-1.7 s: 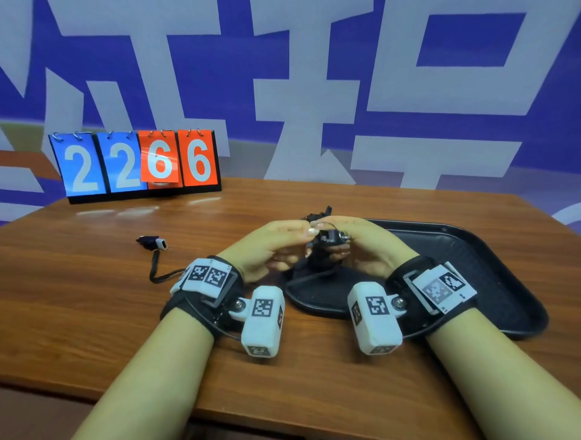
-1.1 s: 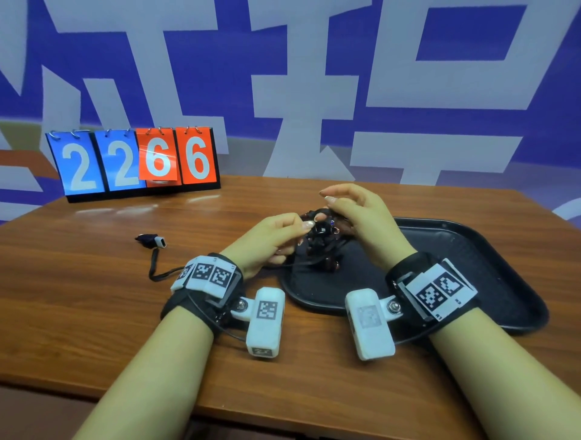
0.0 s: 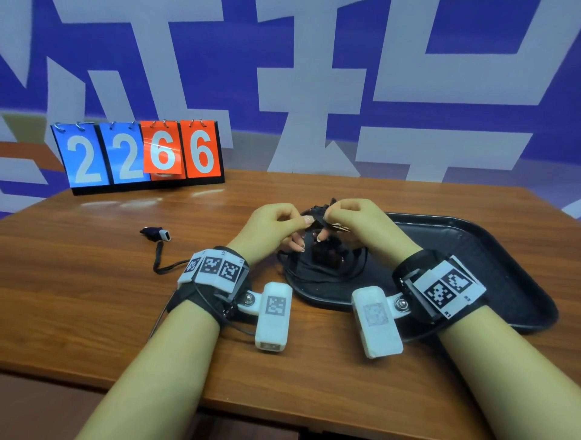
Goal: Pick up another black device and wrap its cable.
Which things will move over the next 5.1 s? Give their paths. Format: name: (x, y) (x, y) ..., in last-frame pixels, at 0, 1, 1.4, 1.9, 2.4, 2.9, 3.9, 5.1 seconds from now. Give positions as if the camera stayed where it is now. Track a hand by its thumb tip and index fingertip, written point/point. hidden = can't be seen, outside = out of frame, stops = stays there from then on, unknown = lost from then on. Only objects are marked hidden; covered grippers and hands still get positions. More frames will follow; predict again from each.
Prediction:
small black device with cable: (320, 219) (313, 213) (309, 203) (327, 219) (327, 242) (307, 205) (328, 247) (333, 236)
left hand: (309, 220)/(299, 228) (305, 216)/(303, 211) (295, 205)/(300, 201) (305, 220)/(314, 216) (314, 242)/(319, 232) (292, 205)/(295, 199) (314, 243)/(323, 238) (314, 234)/(325, 230)
right hand: (327, 218)/(325, 222) (321, 208)/(320, 202) (320, 205)/(323, 205) (325, 216)/(322, 221) (318, 209)/(311, 212) (321, 206)/(321, 218) (321, 210)/(316, 210) (324, 220)/(326, 219)

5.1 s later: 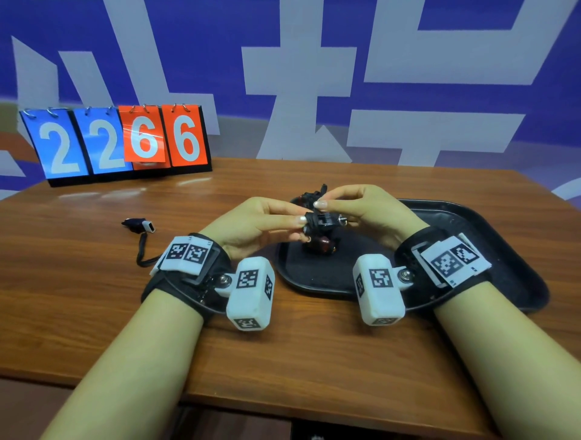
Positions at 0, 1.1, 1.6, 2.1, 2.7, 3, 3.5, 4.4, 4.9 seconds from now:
small black device with cable: (323, 222) (298, 169) (302, 183) (293, 197) (310, 210) (306, 213) (300, 219) (305, 218) (307, 214)
left hand: (303, 221)/(315, 216) (282, 181)/(291, 167) (286, 183)/(297, 180) (288, 197)/(294, 188) (305, 211)/(312, 208) (300, 210)/(306, 209) (297, 213)/(301, 212) (301, 209)/(303, 211) (297, 204)/(302, 205)
right hand: (314, 207)/(317, 205) (312, 186)/(306, 176) (312, 193)/(305, 186) (308, 195)/(300, 184) (313, 194)/(313, 192) (313, 200)/(311, 201) (314, 214)/(308, 207) (324, 199)/(324, 198) (328, 197)/(311, 199)

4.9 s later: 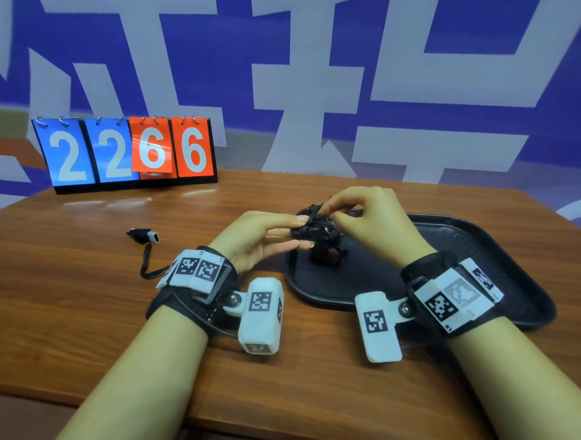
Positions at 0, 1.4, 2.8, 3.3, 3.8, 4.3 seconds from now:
small black device with cable: (315, 230) (314, 232) (305, 206) (313, 226) (313, 233) (343, 187)
left hand: (306, 220)/(311, 221) (313, 222)/(313, 226) (290, 200)/(298, 199) (300, 219)/(307, 218) (307, 228)/(308, 224) (331, 182)/(335, 178)
right hand: (337, 213)/(320, 215) (328, 222)/(323, 218) (320, 218)/(319, 212) (322, 238)/(318, 235) (321, 230)/(316, 226) (355, 186)/(352, 179)

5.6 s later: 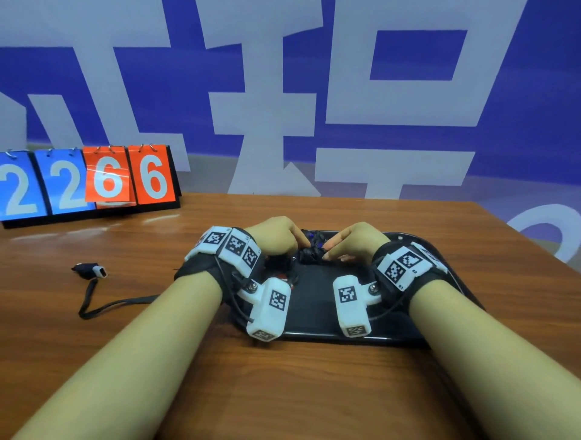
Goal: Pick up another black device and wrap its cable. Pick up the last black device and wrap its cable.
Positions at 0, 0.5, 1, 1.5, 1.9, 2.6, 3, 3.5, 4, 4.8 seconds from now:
small black device with cable: (90, 270) (90, 270) (90, 270) hidden hidden (166, 266) (155, 285) (218, 262) (245, 256) (238, 250)
left hand: (286, 249)/(309, 247) (287, 250)/(309, 245) (264, 224)/(280, 211) (152, 231)/(171, 224) (126, 272)/(140, 271) (163, 273)/(166, 281) (191, 237)/(210, 238) (226, 203)/(246, 204) (236, 212)/(239, 203) (230, 236)/(244, 252)
right hand: (326, 261)/(323, 253) (327, 259)/(327, 249) (304, 231)/(306, 227) (192, 235)/(189, 232) (164, 295)/(169, 284) (237, 219)/(235, 230) (249, 236)/(246, 231) (239, 244)/(240, 233) (243, 232)/(240, 236) (270, 245)/(250, 220)

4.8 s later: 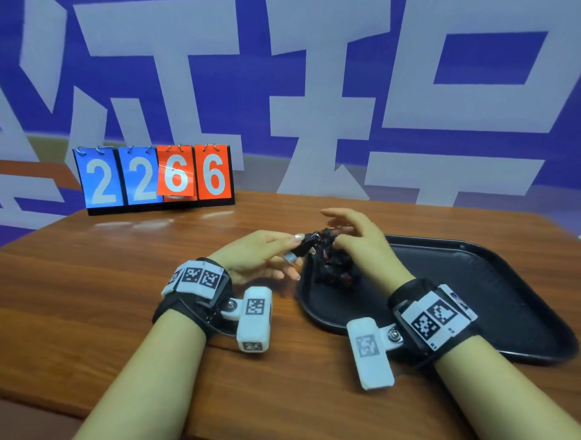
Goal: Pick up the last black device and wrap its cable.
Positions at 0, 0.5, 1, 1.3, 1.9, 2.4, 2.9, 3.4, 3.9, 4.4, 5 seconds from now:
small black device with cable: (303, 247) (288, 230) (302, 229) (307, 234) (311, 243) (319, 231) (315, 223) (312, 242) (330, 247) (317, 222) (318, 243)
left hand: (304, 233)/(312, 248) (281, 214)/(287, 228) (291, 231)/(294, 234) (301, 229)/(306, 231) (309, 233)/(312, 240) (302, 227)/(312, 231) (301, 223)/(301, 225) (305, 242)/(298, 242) (310, 241)/(312, 242) (301, 223)/(298, 224) (308, 246)/(307, 245)
right hand: (337, 244)/(319, 219) (329, 236)/(323, 236) (322, 224)/(321, 221) (320, 228)/(313, 225) (319, 234)/(316, 235) (320, 230)/(312, 229) (313, 234)/(313, 252) (313, 222)/(325, 252) (314, 218)/(329, 246) (314, 229)/(310, 256) (320, 216)/(337, 245)

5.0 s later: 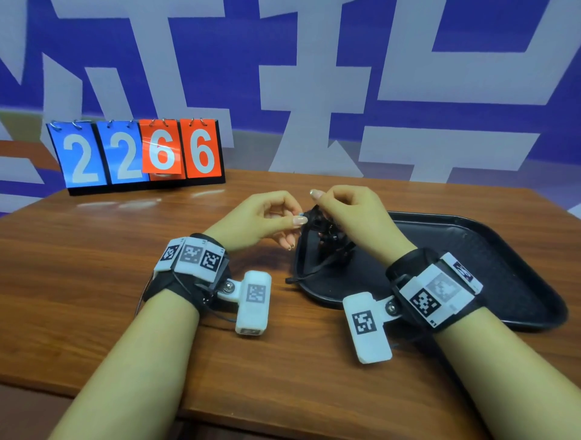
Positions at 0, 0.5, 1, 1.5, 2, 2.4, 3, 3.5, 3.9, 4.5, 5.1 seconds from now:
small black device with cable: (313, 217) (317, 196) (301, 207) (318, 221) (322, 200) (314, 199) (310, 219) (316, 212) (309, 192) (310, 198) (308, 203)
left hand: (303, 221)/(301, 220) (298, 198)/(296, 196) (296, 208)/(288, 206) (306, 219)/(308, 218) (303, 199)/(304, 199) (297, 198)/(294, 198) (298, 214)/(295, 215) (299, 208)/(298, 207) (288, 194)/(287, 195) (293, 197)/(289, 198) (296, 207)/(300, 179)
right hand: (314, 190)/(332, 219) (315, 197)/(322, 224) (307, 207)/(308, 236) (316, 190)/(335, 216) (317, 199)/(319, 219) (311, 209)/(301, 227) (317, 193)/(328, 218) (322, 190)/(323, 206) (316, 199)/(313, 200) (315, 208)/(313, 212) (314, 211)/(310, 212)

